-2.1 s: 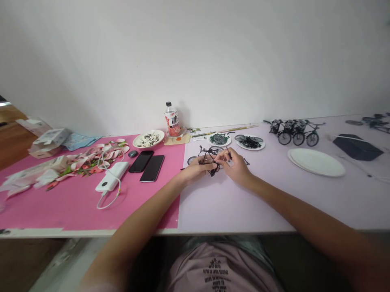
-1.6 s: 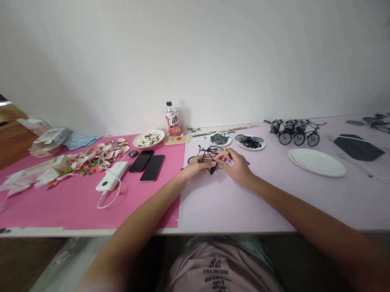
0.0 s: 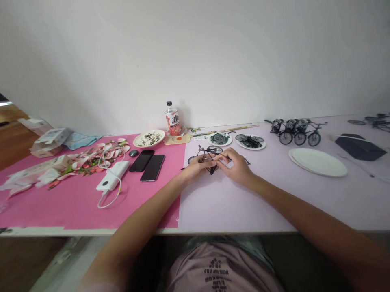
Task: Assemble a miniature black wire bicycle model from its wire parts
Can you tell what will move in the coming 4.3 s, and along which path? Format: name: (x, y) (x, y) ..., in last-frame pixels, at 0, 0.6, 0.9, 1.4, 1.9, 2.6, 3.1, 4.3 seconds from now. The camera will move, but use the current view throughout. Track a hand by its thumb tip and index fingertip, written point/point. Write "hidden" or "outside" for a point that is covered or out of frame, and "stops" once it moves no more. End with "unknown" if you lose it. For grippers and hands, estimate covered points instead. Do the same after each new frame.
left hand: (217, 164)/(216, 157) (217, 164)/(216, 157) (218, 165)/(216, 157) (219, 166)/(215, 161) (220, 168)/(215, 162) (218, 169)/(215, 163) (219, 168)/(213, 164) (215, 163)/(209, 159)
right hand: (218, 161)/(225, 164) (218, 159)/(228, 164) (226, 155)/(226, 163) (218, 158)/(228, 167) (217, 159)/(225, 167) (216, 161)/(223, 169) (219, 157)/(219, 165) (218, 161)/(214, 161)

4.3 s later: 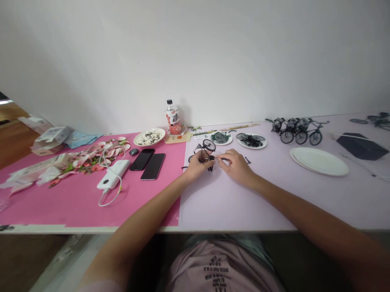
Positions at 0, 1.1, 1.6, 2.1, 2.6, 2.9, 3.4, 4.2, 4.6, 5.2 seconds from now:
small thin screwdriver: (224, 159) (224, 166) (222, 169) (222, 168) (224, 156) stops
right hand: (218, 159)/(214, 160) (219, 171)/(218, 172) (219, 175)/(217, 176) (217, 173)/(217, 175) (217, 157)/(217, 160) (216, 158)/(216, 160) (216, 160)/(217, 160) (216, 160)/(221, 159) (216, 160)/(221, 159) (219, 158)/(215, 159)

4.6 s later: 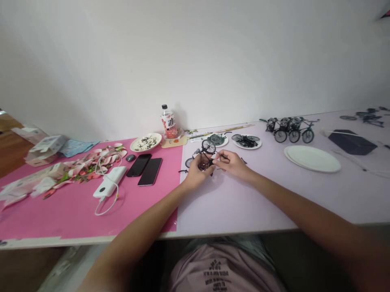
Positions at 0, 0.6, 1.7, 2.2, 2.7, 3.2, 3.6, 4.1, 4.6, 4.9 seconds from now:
left hand: (217, 166)/(211, 159) (212, 164)/(207, 156) stops
right hand: (212, 162)/(217, 161) (215, 160)/(212, 161) (217, 161)/(216, 161) (216, 160)/(217, 164) (216, 159)/(219, 163) (217, 160)/(219, 161) (215, 159)/(220, 163) (216, 160)/(220, 164) (215, 159)/(220, 167) (216, 155)/(222, 170)

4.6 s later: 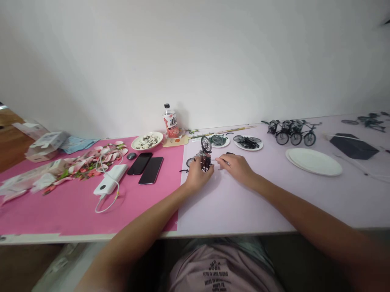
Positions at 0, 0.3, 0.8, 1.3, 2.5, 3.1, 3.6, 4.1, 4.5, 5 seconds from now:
left hand: (211, 165)/(209, 157) (212, 166)/(210, 158) (210, 164)/(207, 156) (210, 165)/(208, 157) (211, 164)/(207, 155) (214, 166)/(211, 159) (215, 166)/(213, 158) (216, 166)/(212, 159) (215, 166)/(213, 159) (216, 168)/(215, 162)
right hand: (216, 160)/(221, 168) (218, 156)/(223, 170) (217, 161)/(219, 162) (217, 161)/(221, 164) (220, 157)/(216, 158) (214, 162)/(214, 167) stops

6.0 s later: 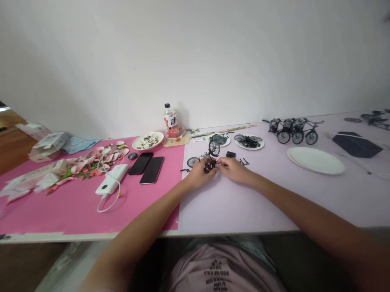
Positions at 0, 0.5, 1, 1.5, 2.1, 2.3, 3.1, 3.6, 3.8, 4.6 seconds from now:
left hand: (217, 170)/(216, 162) (217, 170)/(216, 163) (217, 170)/(217, 164) (216, 170)/(214, 169) (216, 171)/(215, 167) (216, 171)/(215, 168) (216, 171)/(213, 169) (216, 171)/(213, 169) (215, 171)/(213, 170) (216, 167)/(217, 162)

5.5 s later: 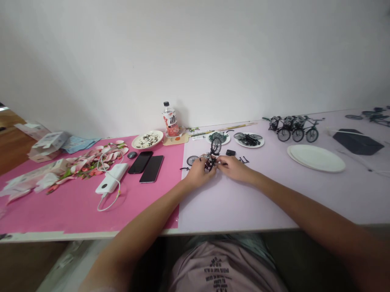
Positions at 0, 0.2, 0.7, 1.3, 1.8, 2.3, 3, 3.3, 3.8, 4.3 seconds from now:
left hand: (215, 167)/(217, 163) (215, 167)/(215, 166) stops

